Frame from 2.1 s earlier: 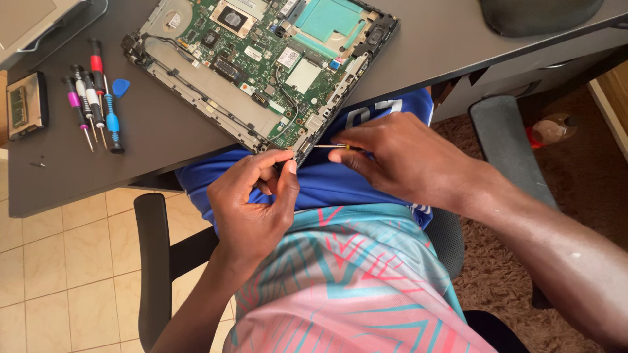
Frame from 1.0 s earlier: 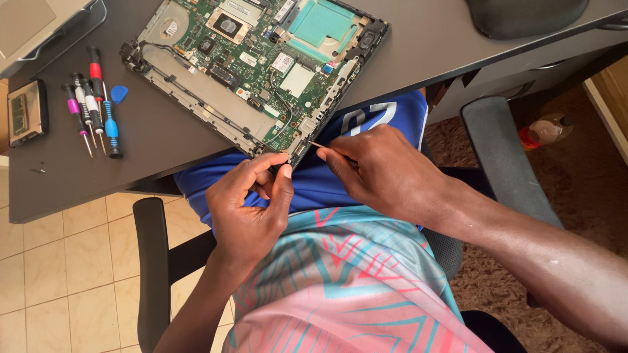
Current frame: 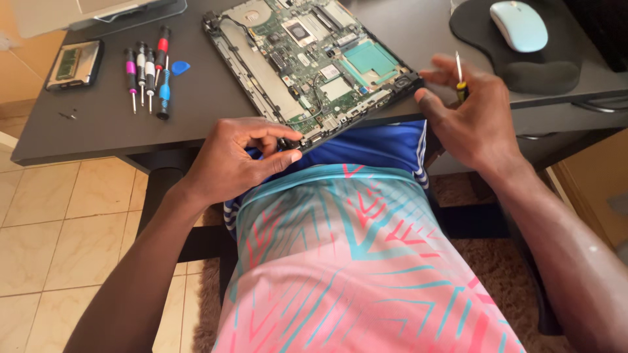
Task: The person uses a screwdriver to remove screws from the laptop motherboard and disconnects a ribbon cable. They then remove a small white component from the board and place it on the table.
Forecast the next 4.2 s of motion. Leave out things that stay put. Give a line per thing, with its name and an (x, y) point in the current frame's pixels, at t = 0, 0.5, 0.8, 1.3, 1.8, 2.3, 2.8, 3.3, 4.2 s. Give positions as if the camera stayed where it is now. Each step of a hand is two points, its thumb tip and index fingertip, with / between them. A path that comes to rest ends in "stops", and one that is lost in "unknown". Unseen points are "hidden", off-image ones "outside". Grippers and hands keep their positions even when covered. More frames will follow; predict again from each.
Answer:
open laptop chassis with green motherboard: (309, 64) (314, 53) (304, 57) (307, 54) (294, 66) (300, 59) (304, 53) (305, 54) (298, 61)
yellow and black screwdriver: (462, 88) (465, 79) (458, 82) (446, 97) (372, 169) (383, 113) (384, 117) (380, 128) (339, 134)
left hand: (295, 157)/(300, 136) (283, 146)/(291, 116) (278, 149)/(284, 114) (281, 144)/(280, 109) (280, 142)/(281, 136) (272, 148)/(285, 129) (280, 143)/(288, 129) (294, 149)/(294, 127) (297, 141)/(298, 126)
right hand: (422, 94)/(436, 62) (421, 90)/(430, 80) (411, 95)/(425, 62) (403, 113)/(416, 67) (352, 185)/(349, 163) (351, 117)/(335, 103) (375, 111)/(341, 98) (371, 119)/(336, 103) (347, 149)/(328, 132)

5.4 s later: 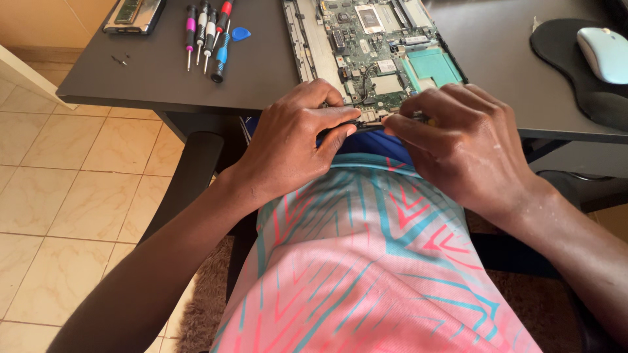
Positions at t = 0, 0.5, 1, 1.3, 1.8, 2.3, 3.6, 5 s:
yellow and black screwdriver: (404, 123) (403, 125) (385, 137) (379, 140) (385, 130) (400, 122) (450, 134) (445, 133)
left hand: (352, 133)/(357, 114) (350, 132)/(352, 114) (348, 131)/(352, 114) (347, 131)/(351, 113) (347, 131)/(348, 116) (352, 131)/(354, 114) (321, 128)/(331, 118) (328, 133)/(321, 123)
right hand: (409, 140)/(388, 123) (395, 134)/(389, 124) (396, 159)/(382, 128) (395, 166)/(385, 128) (389, 145)/(377, 126) (396, 136)/(389, 121) (428, 123)/(403, 115) (424, 128)/(401, 113)

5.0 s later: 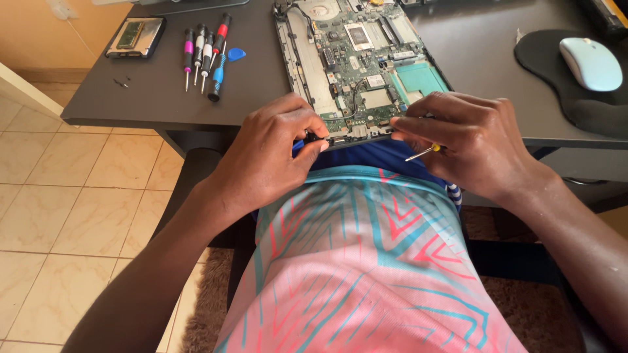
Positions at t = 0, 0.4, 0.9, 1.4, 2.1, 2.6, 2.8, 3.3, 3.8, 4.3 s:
open laptop chassis with green motherboard: (365, 67) (363, 66) (359, 65) (356, 63) (349, 65) (350, 71) (350, 72) (347, 82) (352, 119) (365, 138)
yellow and black screwdriver: (437, 147) (426, 151) (395, 150) (377, 142) (376, 143) (376, 142) (379, 149) (384, 177) hidden hidden
left hand: (325, 147)/(319, 138) (322, 148)/(318, 139) (317, 150)/(318, 137) (320, 155)/(316, 145) (315, 156)/(321, 144) (314, 159)/(322, 150) (313, 156)/(322, 149) (317, 169)/(310, 160) (316, 173)/(316, 161) (308, 167)/(313, 159)
right hand: (417, 142)/(395, 129) (412, 140)/(390, 128) (358, 160)/(349, 131) (370, 157)/(339, 128) (359, 159)/(340, 133) (364, 159)/(337, 133) (367, 161)/(345, 135) (355, 176)/(347, 157) (359, 209)/(367, 193) (412, 259)/(396, 233)

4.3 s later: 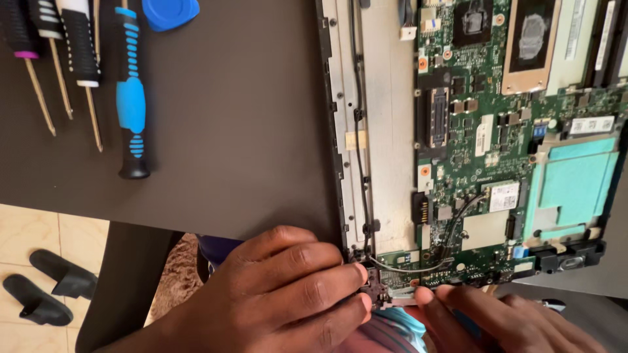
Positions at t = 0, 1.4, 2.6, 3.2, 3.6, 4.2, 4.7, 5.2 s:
open laptop chassis with green motherboard: (471, 132) (493, 177) (467, 185) (501, 293) (508, 273) (510, 267) (518, 287) (513, 285)
yellow and black screwdriver: hidden hidden hidden (512, 325) (492, 302) (462, 288) (435, 282) (437, 296)
left hand: (353, 319)/(366, 304) (371, 302)/(368, 298) (366, 319)/(367, 315) (370, 293)/(376, 310) (386, 285)/(388, 299) (388, 275)/(384, 286) (376, 277)/(393, 295) (380, 276)/(393, 295)
right hand: (424, 326)/(422, 296) outside/(479, 343) (467, 333)/(483, 309) (489, 318)/(506, 322) (461, 289)/(472, 284) (439, 278)/(440, 280) (418, 275)/(425, 264) (415, 289)/(431, 294)

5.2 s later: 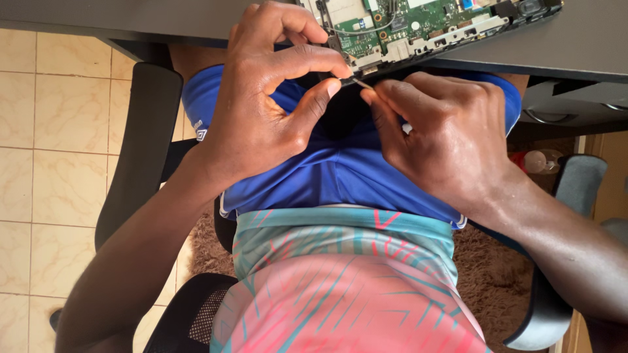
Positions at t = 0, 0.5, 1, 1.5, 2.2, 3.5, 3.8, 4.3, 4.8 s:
open laptop chassis with green motherboard: (417, 26) (420, 26) (422, 19) (423, 11) outside outside outside outside outside
yellow and black screwdriver: (387, 98) (383, 104) (372, 142) (362, 126) (515, 83) (612, 23) outside outside outside
left hand: (335, 91)/(339, 81) (337, 92)/(340, 80) (335, 90)/(344, 71) (337, 92)/(344, 70) (340, 98)/(343, 42) (394, 60)/(411, 29) (398, 50)/(411, 27) (392, 37)/(401, 17) (396, 40)/(406, 18)
right hand: (367, 98)/(382, 99) (357, 86)/(369, 92) (365, 83)/(344, 124) (353, 98)/(334, 106) (464, 53)/(461, 47) (563, 12)/outside (583, 20)/(576, 2) (614, 4)/outside (600, 8)/(596, 3)

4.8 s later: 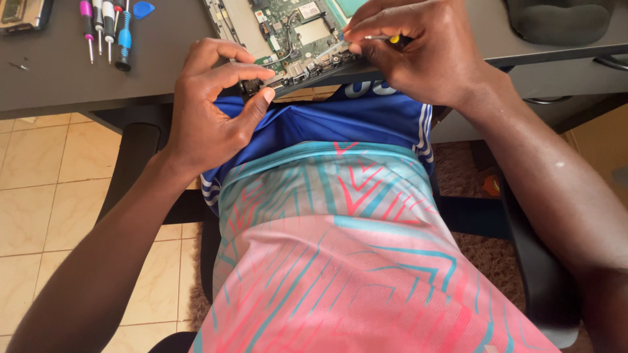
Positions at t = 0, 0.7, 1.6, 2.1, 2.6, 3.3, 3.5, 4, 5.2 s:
open laptop chassis with green motherboard: (289, 35) (303, 27) (285, 11) (275, 5) (290, 4) (291, 11) (292, 13) (296, 26) outside
yellow and black screwdriver: (396, 39) (425, 8) (386, 40) (388, 30) outside outside outside outside (287, 98)
left hand: (268, 95)/(267, 82) (270, 90)/(271, 76) (277, 80)/(274, 65) (283, 73)/(279, 58) (285, 69)/(278, 52) (282, 78)/(273, 52) (275, 84)/(266, 55) (222, 87)/(231, 50) (241, 96)/(246, 85)
right hand: (371, 48)/(359, 46) (407, 14)/(377, 12) (346, 55)/(343, 43) (353, 55)/(341, 22) outside outside outside outside (289, 117)/(293, 106)

